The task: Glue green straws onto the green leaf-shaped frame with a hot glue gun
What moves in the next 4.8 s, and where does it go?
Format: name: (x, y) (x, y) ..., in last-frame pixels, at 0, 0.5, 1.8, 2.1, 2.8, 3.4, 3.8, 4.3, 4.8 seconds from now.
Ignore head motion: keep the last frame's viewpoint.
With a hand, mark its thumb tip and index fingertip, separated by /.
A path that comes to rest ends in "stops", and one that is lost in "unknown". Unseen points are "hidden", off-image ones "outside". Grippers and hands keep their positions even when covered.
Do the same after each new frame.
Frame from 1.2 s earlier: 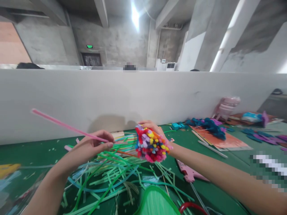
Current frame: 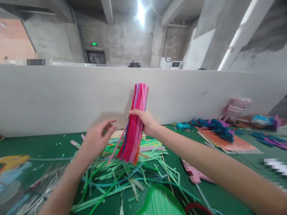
bundle of multicolored pipe cleaners: (135, 124) (116, 131) (120, 128) stops
green leaf-shaped frame: (161, 204) (161, 204) outside outside outside outside outside outside outside
pink hot glue gun: (193, 173) (193, 173) (193, 173) (193, 173) (191, 170) (224, 168) outside outside outside
left hand: (117, 125)/(116, 122) (81, 118)/(83, 122) outside/(130, 203) outside/(124, 214) outside outside outside outside outside
right hand: (127, 110)/(126, 113) (113, 133)/(112, 126) unknown

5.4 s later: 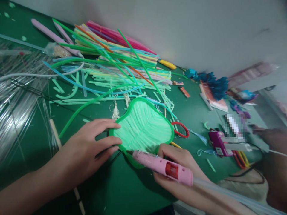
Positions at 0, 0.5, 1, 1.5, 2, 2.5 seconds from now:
right hand: (159, 170)/(166, 170) (159, 170)/(166, 169) (159, 169)/(165, 169) (158, 168)/(168, 169) (158, 169)/(170, 171) (161, 172)/(171, 174)

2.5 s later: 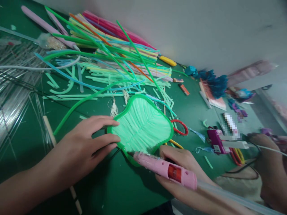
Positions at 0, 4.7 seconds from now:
green leaf-shaped frame: (140, 128) (133, 127)
pink hot glue gun: (165, 169) (153, 136)
left hand: (112, 142)/(120, 141) (94, 125)/(97, 128)
right hand: (160, 169)/(170, 172) (141, 152)/(139, 153)

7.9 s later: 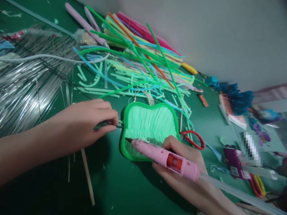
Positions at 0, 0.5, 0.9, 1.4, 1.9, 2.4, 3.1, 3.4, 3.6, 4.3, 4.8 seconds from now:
green leaf-shaped frame: (151, 131) (151, 131) (151, 132) (152, 132) (151, 132) (151, 133) (152, 133) (161, 145) stops
pink hot glue gun: (166, 159) (166, 162) (167, 165) (167, 167) (168, 170) (169, 170) (179, 167) (214, 131) (209, 119) (203, 122) (203, 122)
long green pipe cleaner: (114, 92) (114, 92) (114, 92) (114, 92) (114, 92) (114, 92) (114, 92) (114, 92) (114, 92) (144, 92) (147, 54)
left hand: (114, 125)/(115, 126) (114, 125)/(114, 126) (114, 126)/(114, 127) (115, 125)/(115, 127) (115, 126)/(114, 126) (115, 123)/(115, 126) (115, 123)/(114, 126) (117, 136)/(111, 144) (117, 119)/(110, 120) (74, 76)/(92, 67) (112, 34)/(110, 25)
right hand: (156, 158)/(166, 162) (160, 161)/(167, 166) (159, 162)/(169, 168) (160, 165)/(170, 170) (163, 166)/(173, 171) (166, 165)/(176, 172) (170, 162)/(184, 169) (209, 130)/(208, 128) (217, 126)/(211, 119) (255, 110)/(246, 88) (161, 55)/(155, 69)

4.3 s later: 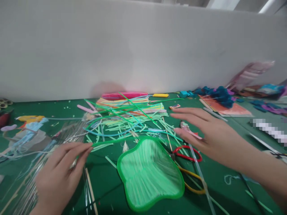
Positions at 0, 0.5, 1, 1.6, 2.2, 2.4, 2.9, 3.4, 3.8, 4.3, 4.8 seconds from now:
green leaf-shaped frame: (150, 174) (150, 174) (150, 174) (150, 174) (140, 172) (142, 168) (137, 168) stops
long green pipe cleaner: (123, 139) (121, 114) (132, 112) (134, 115) stops
short green pipe cleaner: hidden hidden hidden (138, 126) (140, 185) (134, 195) (128, 195) (127, 199) stops
left hand: (84, 153)/(90, 147) (98, 121)/(97, 115) (112, 113)/(113, 107) (126, 173)/(137, 171) (114, 178)/(114, 178) (116, 183)/(115, 185) (113, 181)/(119, 187) (113, 189)/(121, 192) (115, 196)/(124, 193) (109, 194)/(121, 196) (113, 198)/(125, 196)
right hand: (177, 130)/(170, 118) (125, 115)/(127, 121) (128, 99)/(127, 98) (137, 138)/(131, 133) (157, 204)/(144, 188) (153, 214)/(140, 197) (148, 214)/(141, 201) outside/(137, 202) outside/(134, 201) outside/(134, 202) outside/(133, 204)

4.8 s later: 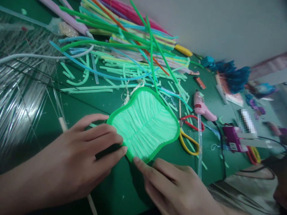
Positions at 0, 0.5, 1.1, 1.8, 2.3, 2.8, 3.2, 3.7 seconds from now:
short green pipe cleaner: (130, 154) (132, 158) (133, 160) (129, 156) (127, 154) (127, 154) (126, 154) (125, 149)
left hand: (111, 154)/(127, 152) (126, 166)/(138, 159) (120, 164)/(136, 158) (120, 149)/(127, 152) (120, 140)/(124, 141) (123, 139)/(122, 144) stops
right hand: (148, 176)/(135, 160) (150, 175)/(137, 162) (157, 178)/(141, 166) (144, 173)/(132, 161) (144, 173)/(130, 162) (143, 174)/(130, 160) (142, 175)/(129, 163) (132, 169)/(123, 150)

